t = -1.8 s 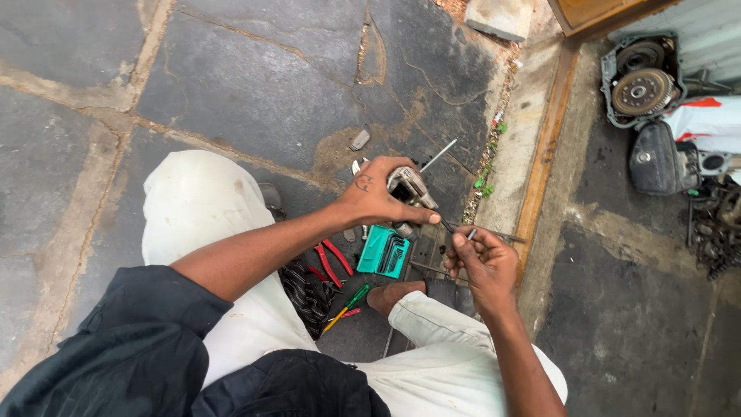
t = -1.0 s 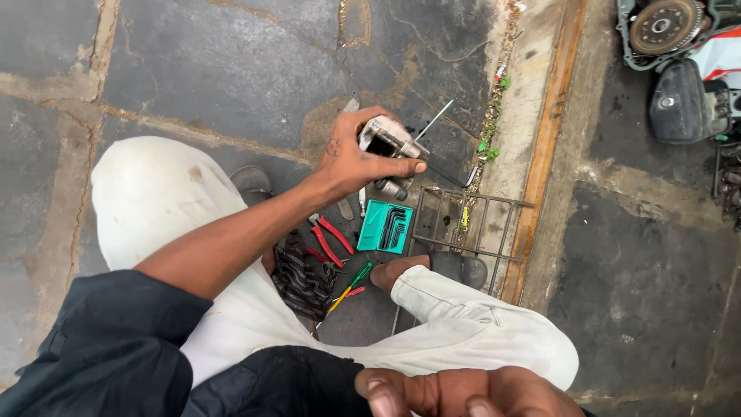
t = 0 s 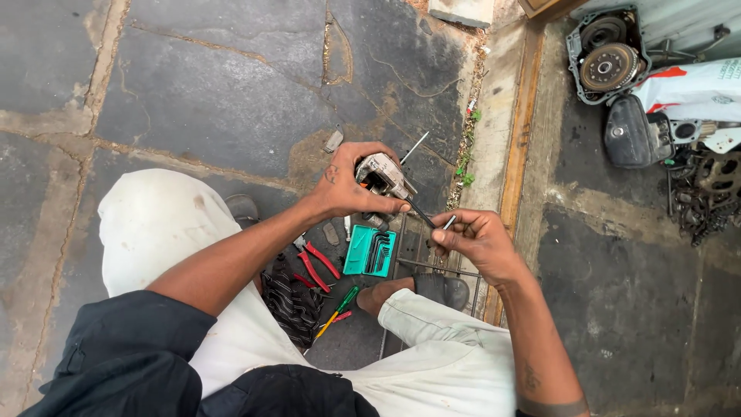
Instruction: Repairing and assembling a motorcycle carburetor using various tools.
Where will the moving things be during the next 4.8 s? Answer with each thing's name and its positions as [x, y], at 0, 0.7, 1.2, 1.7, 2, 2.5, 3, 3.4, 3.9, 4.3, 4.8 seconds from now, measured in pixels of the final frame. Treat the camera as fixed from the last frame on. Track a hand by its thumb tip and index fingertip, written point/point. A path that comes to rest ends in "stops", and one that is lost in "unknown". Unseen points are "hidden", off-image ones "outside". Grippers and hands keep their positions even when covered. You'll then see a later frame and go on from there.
silver metal carburetor: [382, 180] [379, 182] [375, 182] [381, 182] [380, 186] [378, 189] [380, 185] [380, 192] [381, 207] [387, 204] [384, 176]
black L-shaped hex key: [425, 218] [423, 221] [425, 212] [428, 219] [426, 222] [426, 224] [428, 220] [417, 239] [373, 263] [380, 254] [398, 234]
left hand: [402, 206]/[396, 175] [401, 211]/[393, 181] [400, 200]/[389, 181] [401, 210]/[395, 168] [400, 211]/[390, 173] [402, 215]/[389, 189] [405, 215]/[392, 176] [396, 228]/[389, 200] [376, 246]/[387, 215] [382, 237]/[399, 205] [392, 215]/[397, 172]
right hand: [438, 232]/[431, 224] [429, 238]/[429, 235] [430, 223]/[436, 213] [435, 251]/[428, 236] [425, 253]/[430, 237] [431, 234]/[437, 227] [439, 242]/[441, 214] [426, 259]/[424, 261] [365, 284]/[351, 291] [372, 272]/[358, 276] [398, 254]/[396, 251]

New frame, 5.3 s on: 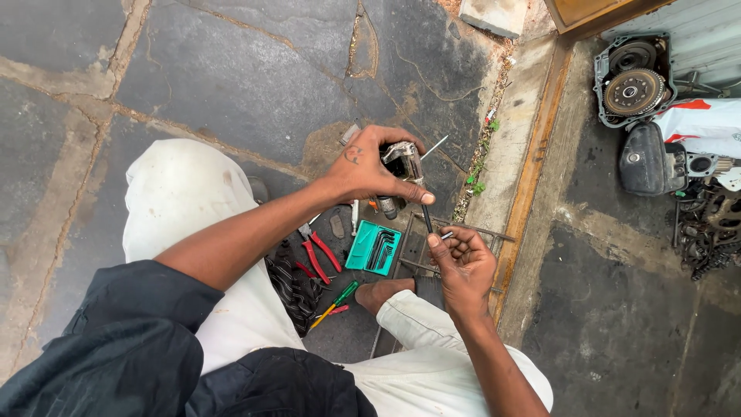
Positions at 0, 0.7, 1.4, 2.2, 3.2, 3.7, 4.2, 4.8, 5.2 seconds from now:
silver metal carburetor: [401, 166] [405, 178] [398, 177] [402, 176] [400, 178] [397, 176] [395, 175] [396, 175] [400, 185]
black L-shaped hex key: [427, 219] [428, 229] [439, 212] [441, 223] [438, 225] [435, 225] [432, 226] [440, 209] [448, 209]
left hand: [426, 202]/[418, 162] [422, 215]/[421, 164] [429, 196]/[406, 180] [427, 207]/[416, 162] [425, 209]/[415, 171] [423, 208]/[412, 167] [422, 206]/[411, 170] [422, 192]/[405, 173] [415, 170]/[413, 162]
right hand: [431, 241]/[439, 233] [433, 243]/[425, 249] [441, 222]/[452, 217] [429, 251]/[426, 238] [439, 248]/[437, 234] [436, 244]/[441, 238] [434, 244]/[442, 235] [440, 235]/[457, 217] [455, 249]/[464, 222]

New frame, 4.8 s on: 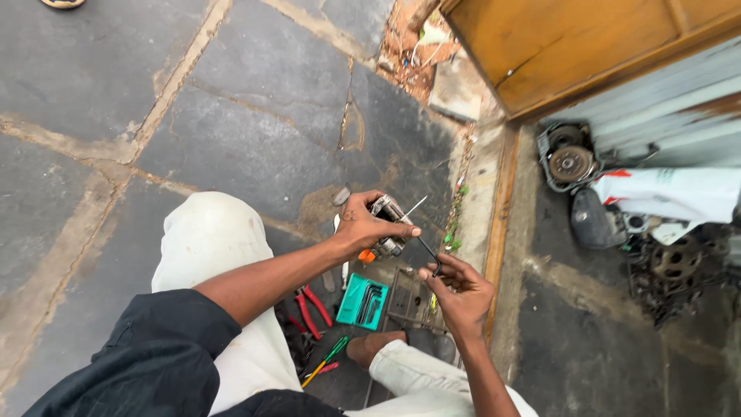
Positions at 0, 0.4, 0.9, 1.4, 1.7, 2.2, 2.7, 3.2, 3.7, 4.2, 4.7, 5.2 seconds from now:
silver metal carburetor: [390, 219] [395, 226] [379, 225] [379, 221] [383, 218] [379, 221] [382, 221] [393, 246] [399, 249] [399, 232] [384, 215] [398, 236]
black L-shaped hex key: [427, 249] [434, 248] [409, 266] [417, 251] [420, 257] [415, 258] [418, 259] [422, 271] [419, 265] [422, 260] [426, 254] [423, 273]
left hand: [413, 232]/[398, 219] [408, 213]/[404, 209] [402, 249]/[384, 222] [404, 234]/[387, 225] [410, 237]/[392, 220] [406, 239]/[386, 220] [406, 243]/[383, 205] [410, 269]/[406, 224] [398, 277]/[415, 235] [406, 251]/[408, 211] [410, 229]/[397, 213] [423, 222]/[418, 226]
right hand: [428, 272]/[441, 256] [442, 281]/[448, 259] [406, 290]/[413, 271] [429, 261]/[438, 254] [433, 273]/[430, 259] [426, 271]/[430, 259] [427, 270]/[429, 263] [411, 274]/[420, 276] [410, 264]/[420, 267] [402, 259]/[409, 277] [462, 253]/[415, 282] [452, 293]/[419, 302]

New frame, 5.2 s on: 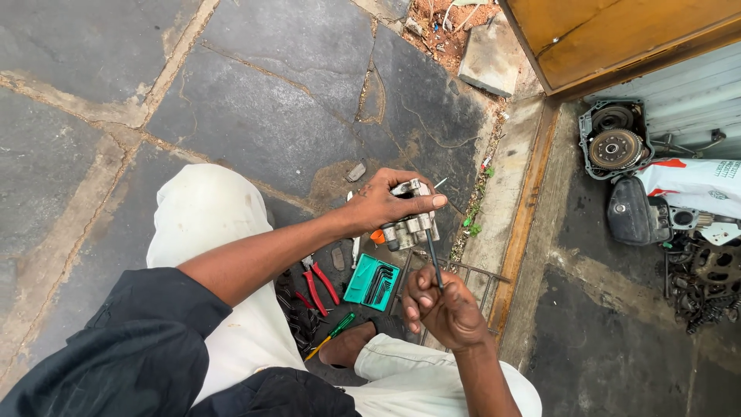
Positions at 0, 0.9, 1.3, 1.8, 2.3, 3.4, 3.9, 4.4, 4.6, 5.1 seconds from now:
silver metal carburetor: [410, 218] [406, 212] [399, 187] [405, 193] [402, 194] [398, 198] [405, 203] [407, 206] [406, 198] [404, 205]
black L-shaped hex key: [434, 259] [426, 251] [434, 227] [438, 240] [434, 240] [436, 241] [428, 253] [426, 259] [432, 248] [424, 254]
left hand: [439, 204]/[433, 208] [432, 212]/[409, 194] [427, 188]/[409, 185] [429, 215]/[420, 187] [431, 217]/[416, 187] [420, 220]/[407, 193] [417, 233]/[420, 186] [418, 245]/[426, 196] [425, 232]/[422, 188] [423, 235]/[422, 197]
right hand: [464, 284]/[427, 290] [415, 263]/[404, 261] [437, 257]/[430, 239] [431, 267]/[423, 259] [422, 268]/[418, 264] [444, 246]/[449, 226] [435, 266]/[428, 266] [432, 264]/[427, 283] [435, 265]/[432, 276] [430, 271]/[428, 287]

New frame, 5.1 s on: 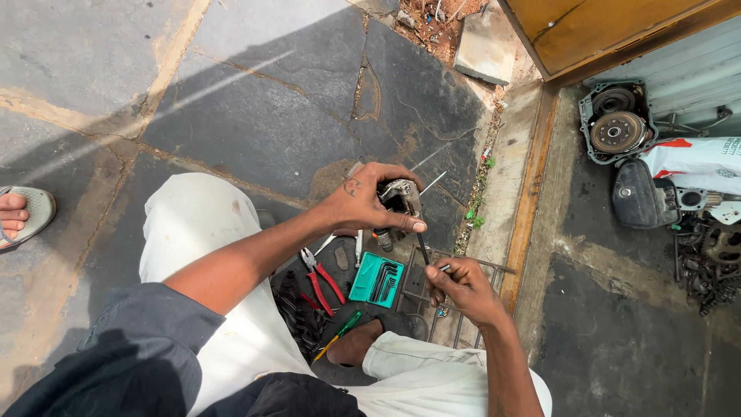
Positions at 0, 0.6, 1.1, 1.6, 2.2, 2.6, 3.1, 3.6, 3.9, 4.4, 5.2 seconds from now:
silver metal carburetor: [399, 203] [393, 197] [385, 201] [395, 204] [389, 221] [416, 237] [408, 242] [401, 232] [393, 225] [383, 215] [384, 219]
black L-shaped hex key: [424, 250] [419, 240] [413, 237] [427, 241] [419, 247] [439, 251] [438, 262] [425, 248] [417, 248] [426, 245] [427, 251]
left hand: [420, 232]/[417, 194] [419, 222]/[403, 192] [414, 215]/[388, 189] [415, 232]/[402, 199] [411, 245]/[397, 210] [434, 262]/[426, 220] [425, 266]/[419, 225] [418, 251]/[409, 215] [415, 242]/[396, 212] [398, 245]/[396, 201] [399, 248]/[400, 210]
right hand: [431, 267]/[430, 283] [420, 260]/[425, 275] [416, 256]/[424, 270] [430, 254]/[431, 271] [420, 260]/[428, 271] [431, 259]/[453, 260] [429, 272]/[447, 273] [417, 253]/[433, 259] [414, 249]/[431, 258] [455, 244]/[436, 269] [457, 240]/[413, 262]

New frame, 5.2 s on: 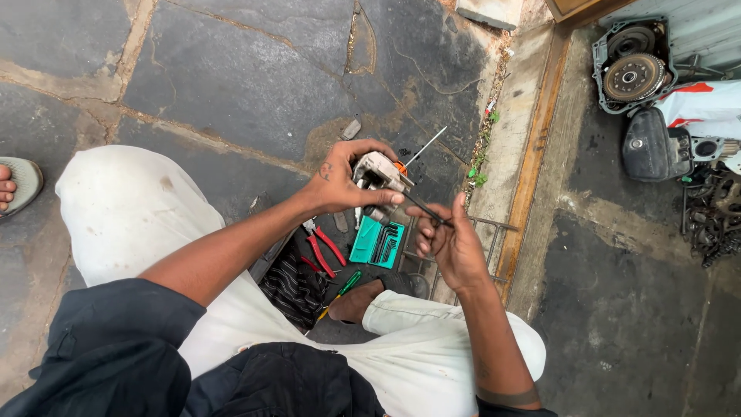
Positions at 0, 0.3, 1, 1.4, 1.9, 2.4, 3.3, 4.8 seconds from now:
silver metal carburetor: [380, 177] [376, 180] [368, 179] [370, 150] [372, 131] [378, 123] [375, 70] [379, 99]
black L-shaped hex key: [426, 210] [412, 211] [377, 214] [405, 184] [393, 170] [400, 175] [385, 114] [384, 142]
red-handled pliers: [321, 244] [321, 244] [321, 244] [321, 244] [322, 257] [324, 247] [391, 230] [385, 236]
left hand: [396, 207]/[397, 168] [393, 210]/[383, 172] [380, 215]/[364, 154] [386, 180]/[362, 127] [391, 175]/[374, 104] [397, 165]/[380, 103] [382, 116]/[379, 55] [385, 142]/[390, 76]
right hand: [457, 197]/[411, 221] [408, 222]/[397, 207] [369, 242]/[369, 204] [382, 214]/[384, 202] [319, 274]/[333, 240] [320, 253]/[335, 246] [405, 274]/[388, 232] [404, 304]/[376, 241]

